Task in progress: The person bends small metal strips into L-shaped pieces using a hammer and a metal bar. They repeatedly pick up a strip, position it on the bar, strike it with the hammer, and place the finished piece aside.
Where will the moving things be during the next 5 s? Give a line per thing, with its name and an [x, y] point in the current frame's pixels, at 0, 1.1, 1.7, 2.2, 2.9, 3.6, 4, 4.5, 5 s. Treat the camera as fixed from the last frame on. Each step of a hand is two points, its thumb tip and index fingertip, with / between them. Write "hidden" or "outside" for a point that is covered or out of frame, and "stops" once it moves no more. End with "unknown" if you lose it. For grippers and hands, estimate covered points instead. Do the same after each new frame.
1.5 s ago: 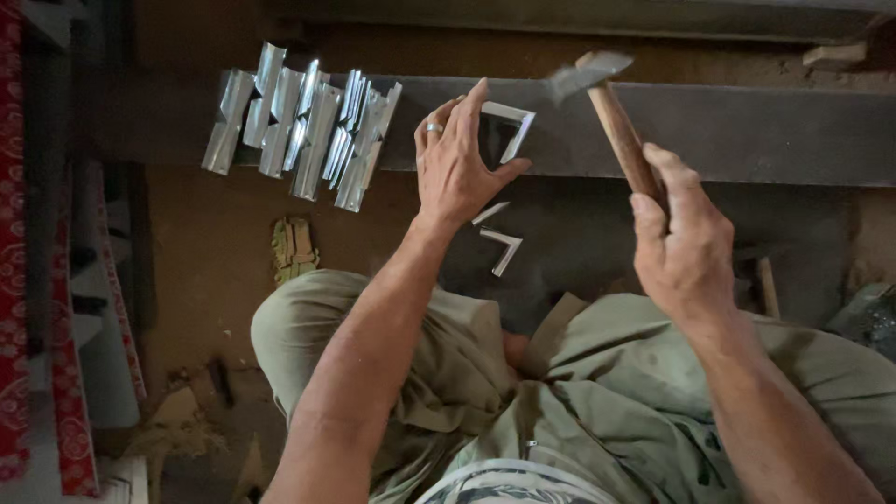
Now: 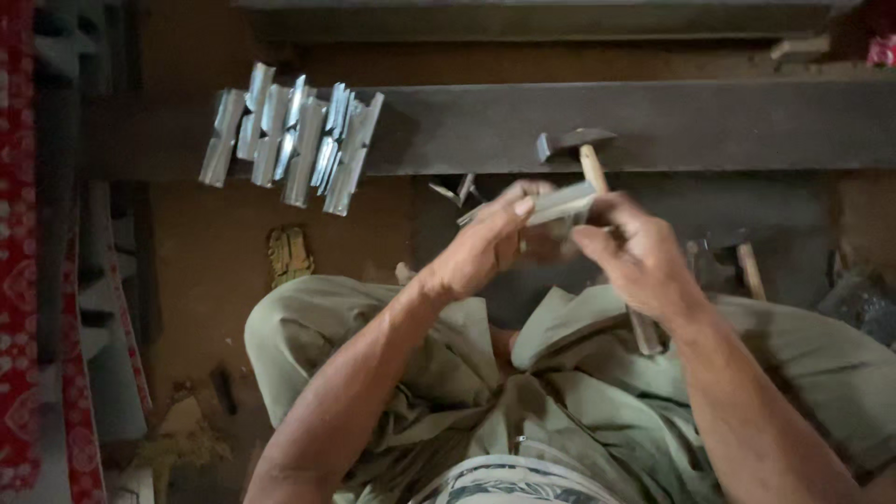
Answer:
wooden-handled hammer: [599, 189] [599, 189] [618, 172] [546, 159] [528, 169] [557, 158] [522, 179] [590, 188] [615, 188]
shiny metal strip: [560, 204] [482, 207] [482, 207] hidden hidden hidden hidden hidden hidden
shiny metal strip: [221, 137] hidden [342, 77] [487, 153] [483, 156] [486, 163] [485, 165] [501, 156] [548, 265]
left hand: [523, 195]/[552, 189] [246, 107]/[239, 88] [321, 109]/[313, 95] [472, 162]/[464, 163] [474, 162]/[468, 161] [480, 177]/[495, 189] [480, 174]/[495, 187] [492, 174]/[484, 188] [537, 271]/[539, 246]
right hand: [586, 231]/[582, 209] [625, 196]/[643, 184] [626, 211]/[665, 181] [611, 201]/[617, 157] [600, 201]/[597, 164] [611, 206]/[619, 168] [577, 217]/[574, 182] [607, 216]/[610, 190] [562, 292]/[571, 287]

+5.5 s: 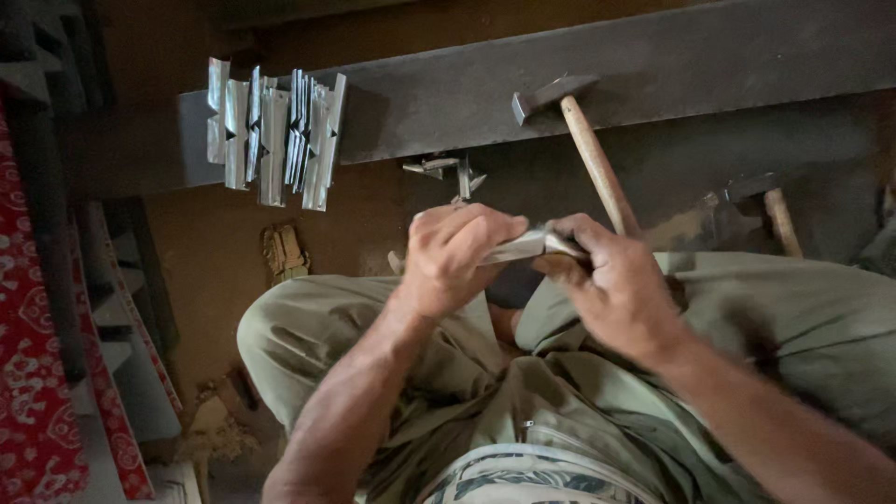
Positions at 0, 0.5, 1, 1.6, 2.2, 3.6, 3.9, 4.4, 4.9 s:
wooden-handled hammer: [596, 164] [596, 164] [596, 164] [569, 81] [550, 138] [599, 151] [609, 154] [566, 98] [544, 95]
shiny metal strip: [535, 245] [549, 208] [535, 240] [477, 99] [470, 100] [538, 193] [453, 115] [464, 113] [477, 137]
left hand: [523, 244]/[511, 228] [503, 214]/[507, 181] [501, 281]/[546, 207] [500, 147]/[435, 72] [509, 141]/[437, 62] [528, 197]/[524, 186] [461, 129]/[449, 101] [467, 125]/[458, 120] [473, 146]/[477, 163]
right hand: [541, 264]/[539, 245] [549, 247]/[583, 195] [546, 253]/[529, 200] [607, 150]/[611, 98] [593, 186]/[585, 136] [544, 214]/[564, 223] [599, 185]/[608, 147] [596, 159]/[601, 96] [580, 129]/[568, 82]

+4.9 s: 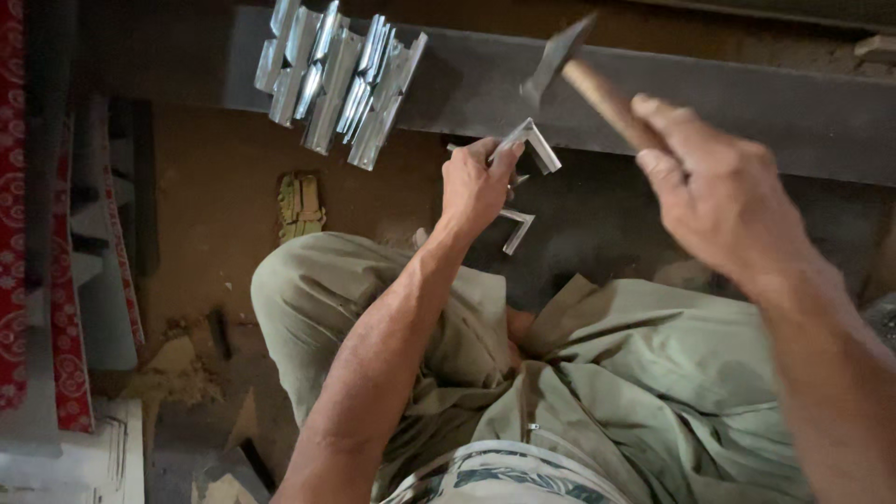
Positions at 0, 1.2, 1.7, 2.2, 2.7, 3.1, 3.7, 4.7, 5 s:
wooden-handled hammer: [616, 112] [645, 193] [674, 130] [603, 148] [622, 141] [616, 150] [600, 148] [654, 183] [654, 183]
shiny metal strip: [531, 136] [479, 227] stops
shiny metal strip: [276, 42] [246, 26] [512, 123] [511, 129] [517, 126] [517, 133] [518, 132] [572, 242] [584, 219]
left hand: [517, 143]/[512, 161] [224, 26]/[220, 17] [485, 131]/[482, 127] [500, 130]/[492, 124] [498, 134]/[492, 128] [503, 148]/[513, 164] [506, 149]/[514, 166] [549, 247]/[558, 221] [560, 221]/[575, 184]
right hand: [642, 153]/[641, 105] [650, 200]/[640, 186] [679, 184]/[701, 136] [622, 193]/[626, 146] [640, 180]/[645, 134] [626, 193]/[639, 154] [614, 190]/[626, 147] [577, 271]/[583, 268] [567, 239]/[569, 223]

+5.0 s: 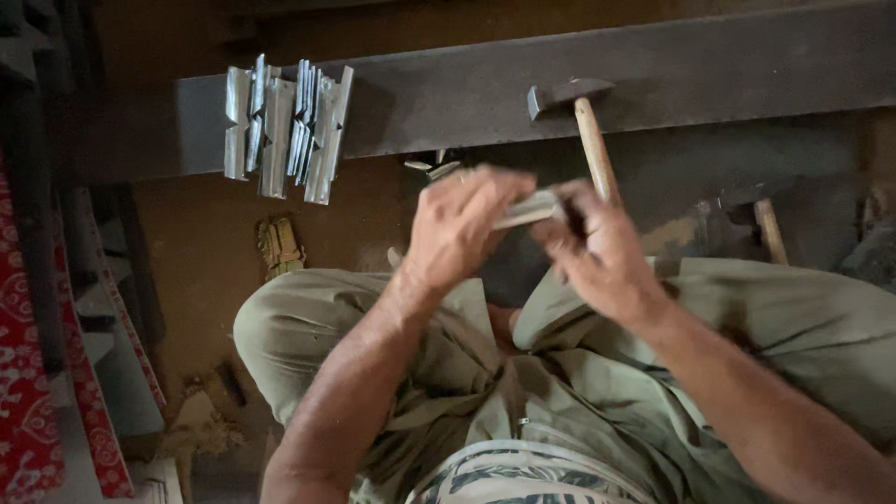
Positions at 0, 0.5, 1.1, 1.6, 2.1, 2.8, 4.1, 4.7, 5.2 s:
wooden-handled hammer: [598, 161] [598, 161] [603, 169] [563, 114] [566, 123] [619, 154] [554, 91] [626, 177] [613, 178]
shiny metal strip: [532, 211] [557, 224] [483, 108] [487, 108] [483, 107] [559, 183] [467, 129] [500, 234] [500, 234]
shiny metal strip: hidden hidden hidden [239, 125] [239, 125] [239, 125] [239, 125] [234, 112] [230, 104]
left hand: [523, 214]/[524, 177] [522, 216]/[536, 208] [496, 152]/[452, 66] [507, 152]/[453, 63] [506, 148]/[457, 62] [517, 171]/[555, 175] [462, 135]/[458, 126] [219, 109]/[210, 104] [202, 119]/[208, 119]
right hand: [533, 231]/[535, 214] [527, 252]/[567, 221] [586, 202]/[590, 181] [598, 162]/[592, 116] [599, 172]/[599, 132] [577, 205]/[578, 201] [577, 120]/[566, 76] [627, 178]/[625, 155] [609, 182]/[609, 155]

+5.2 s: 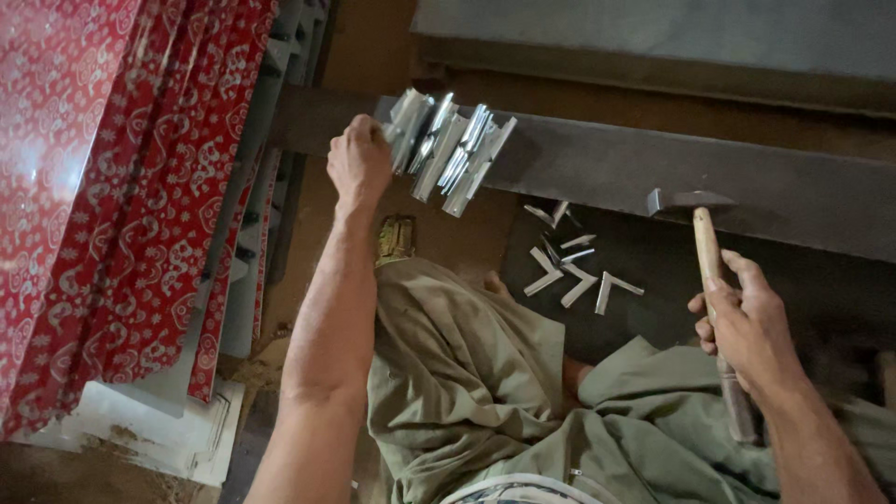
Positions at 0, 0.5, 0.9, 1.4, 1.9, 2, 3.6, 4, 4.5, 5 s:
wooden-handled hammer: [714, 277] [741, 204] [700, 213] [687, 217] [683, 219] [667, 218] hidden [717, 236] [717, 236] [724, 208]
shiny metal strip: [400, 123] [593, 192] [600, 197] [597, 199] [594, 202] [593, 201] [697, 262] [666, 272] [658, 280] [613, 180]
left hand: [375, 128]/[378, 130] [577, 201]/[566, 195] [580, 208]/[577, 203] [576, 205]/[575, 197] [578, 221]/[589, 232] [577, 221]/[588, 231] [665, 268]/[696, 222] [637, 253]/[645, 252] [625, 284]/[666, 269] [609, 222]/[585, 153]
right hand: [710, 280]/[716, 256] [741, 255]/[768, 210] [707, 260]/[717, 216] [698, 261]/[701, 218] [694, 260]/[706, 226] [687, 262]/[697, 226] [678, 276]/[700, 257] [643, 296]/[697, 274] [673, 281]/[673, 245] [724, 259]/[751, 219]

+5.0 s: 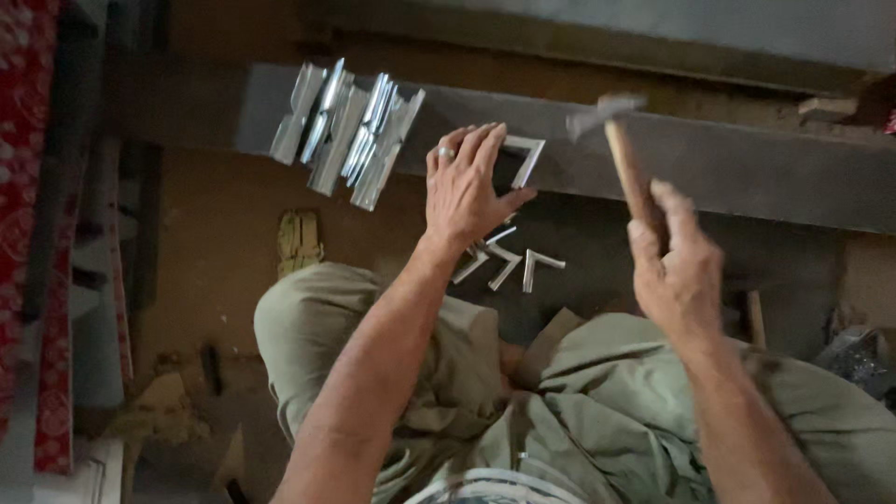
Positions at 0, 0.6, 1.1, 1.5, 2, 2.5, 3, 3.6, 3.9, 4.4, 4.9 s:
wooden-handled hammer: [633, 179] [581, 200] [642, 200] [641, 219] [641, 219] [641, 219] [668, 181] [615, 182] [599, 193] [617, 195] [578, 197]
shiny metal strip: [528, 154] [534, 150] [535, 160] [595, 237] [558, 235] [531, 194] stops
shiny metal strip: [297, 113] [297, 113] [297, 113] [297, 113] [297, 113] [309, 106] [448, 69] [521, 170] [518, 171] [510, 170] [505, 179]
left hand: [527, 197]/[498, 125] [536, 194]/[505, 109] [541, 199]/[511, 121] [569, 228]/[580, 230] [557, 237]/[553, 223] [288, 115]/[279, 109] [414, 115]/[414, 91] [493, 179]/[490, 173] [493, 178]/[490, 170] [495, 197]/[503, 204] [494, 193]/[506, 204]
right hand: [635, 227]/[655, 188] [607, 248]/[609, 204] [646, 221]/[653, 194] [601, 252]/[593, 245] [562, 251]/[552, 251] [633, 228]/[668, 201] [659, 219]/[682, 182] [624, 227]/[633, 182] [614, 236]/[618, 190] [624, 237]/[641, 200] [593, 241]/[599, 200]

